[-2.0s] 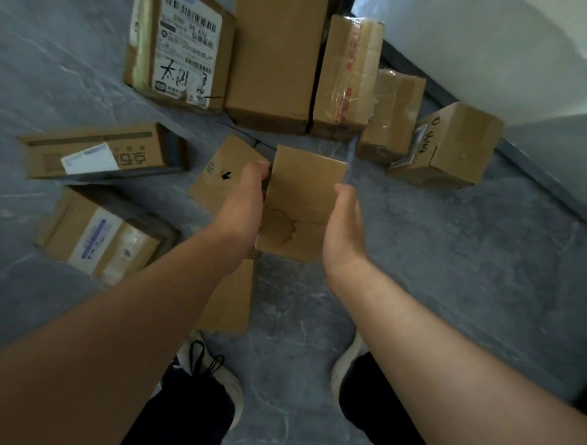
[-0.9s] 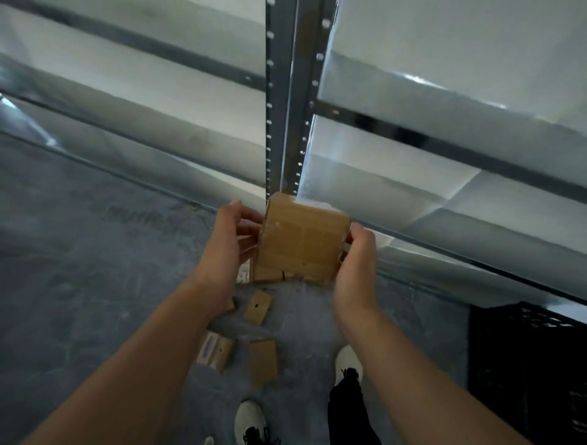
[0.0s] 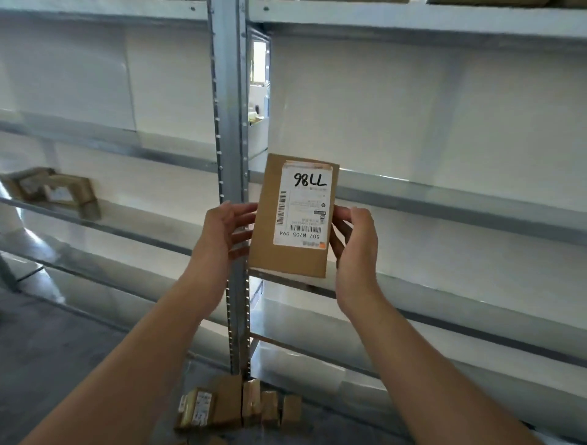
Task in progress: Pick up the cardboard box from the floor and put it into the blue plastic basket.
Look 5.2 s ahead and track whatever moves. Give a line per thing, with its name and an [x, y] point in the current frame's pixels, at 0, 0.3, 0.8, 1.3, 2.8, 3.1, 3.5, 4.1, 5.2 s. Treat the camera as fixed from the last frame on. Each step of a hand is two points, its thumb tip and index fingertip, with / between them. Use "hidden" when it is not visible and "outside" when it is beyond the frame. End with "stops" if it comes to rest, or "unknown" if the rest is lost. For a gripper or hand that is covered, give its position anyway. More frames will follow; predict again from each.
cardboard box with 7786 label and a stain: [293, 216] [376, 182] outside outside outside outside outside outside outside
left hand: [227, 204]/[262, 208] [316, 148]/[342, 153] [520, 173]/[552, 180] outside outside outside outside outside outside
right hand: [346, 213]/[327, 218] [459, 169]/[432, 161] outside outside outside outside outside outside outside

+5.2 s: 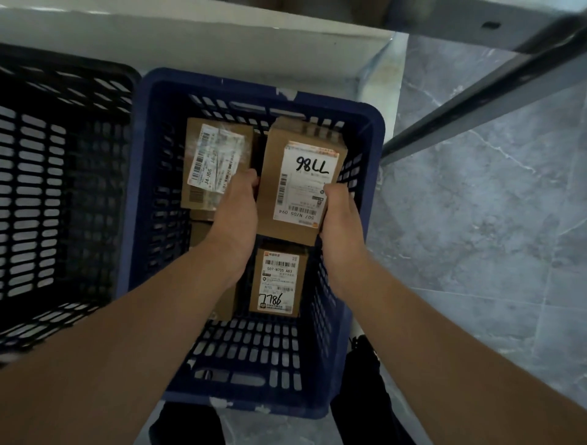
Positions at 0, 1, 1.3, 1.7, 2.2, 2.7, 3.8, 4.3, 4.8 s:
left hand: [252, 174]/[275, 188] [256, 178]/[281, 198] [48, 51]/[162, 128] unknown
right hand: [326, 187]/[309, 190] [314, 182]/[291, 188] [259, 69]/[192, 141] unknown

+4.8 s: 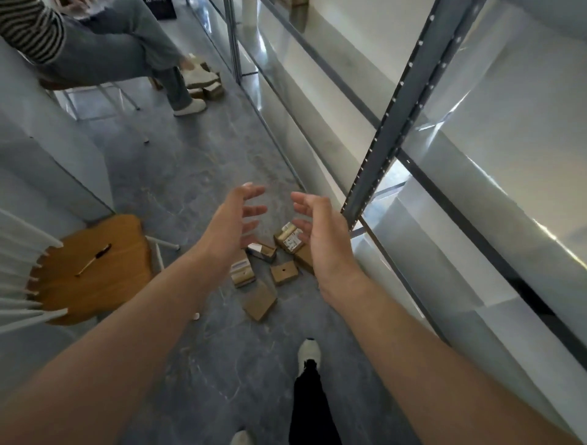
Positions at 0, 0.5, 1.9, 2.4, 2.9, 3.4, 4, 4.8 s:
small cardboard box with large 7786 on its label: [260, 301] [260, 301] [266, 276] [272, 225] [287, 157] outside hidden hidden
left hand: [247, 186]/[267, 188] [243, 216]/[255, 220] [250, 260]/[258, 266] [244, 209]/[256, 219] [243, 131]/[265, 144] outside unknown
right hand: [308, 196]/[289, 189] [268, 219]/[260, 222] [280, 268]/[271, 271] [295, 216]/[284, 223] [313, 152]/[292, 157] outside unknown

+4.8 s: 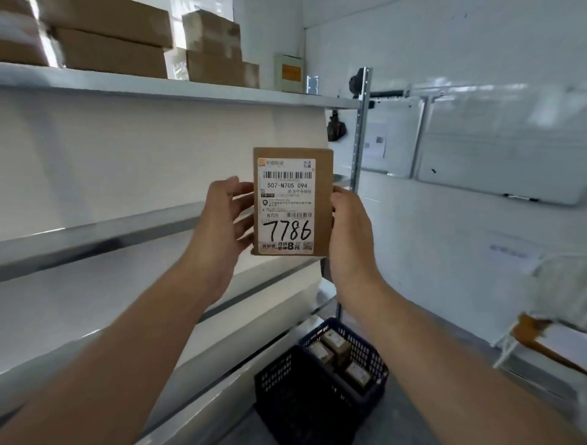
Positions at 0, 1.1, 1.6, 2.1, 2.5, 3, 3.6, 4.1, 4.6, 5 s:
small cardboard box with large 7786 on its label: [293, 202] [412, 202] [402, 220] [367, 249] [357, 266] [353, 315] [352, 365] [348, 377] stops
left hand: [230, 180]/[261, 187] [385, 194]/[396, 199] [379, 217]/[387, 220] [350, 249]/[354, 251] [344, 264]/[349, 267] [342, 316]/[348, 315] [346, 366]/[350, 363] [342, 374]/[347, 374] [336, 341]/[340, 339] [320, 301]/[316, 306]
right hand: [335, 194]/[316, 191] [432, 201]/[422, 198] [411, 218]/[403, 218] [374, 245]/[369, 246] [363, 262]/[359, 264] [357, 310]/[354, 312] [353, 358]/[352, 366] [349, 367]/[347, 378] [341, 336]/[341, 348] [328, 293]/[331, 300]

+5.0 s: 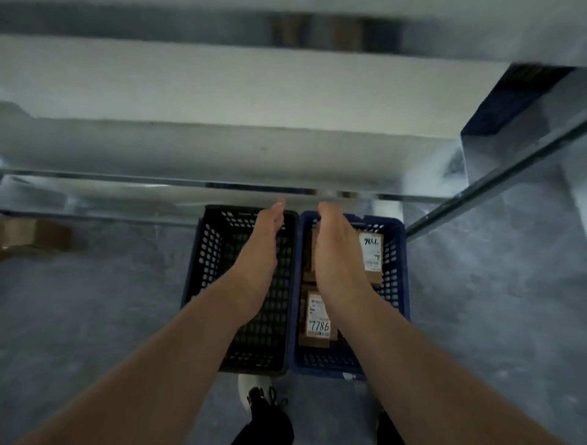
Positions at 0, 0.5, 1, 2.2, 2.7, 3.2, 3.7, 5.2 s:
cardboard box marked 3644: [41, 235] [41, 235] [41, 235] [41, 235] [41, 235] [41, 235] [41, 235] outside

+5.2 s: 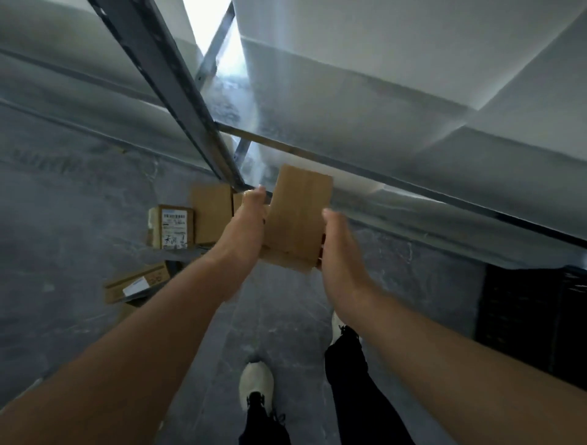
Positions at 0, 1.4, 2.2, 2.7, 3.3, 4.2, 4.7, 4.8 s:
cardboard box marked 3644: [296, 218] hidden hidden hidden hidden hidden outside outside

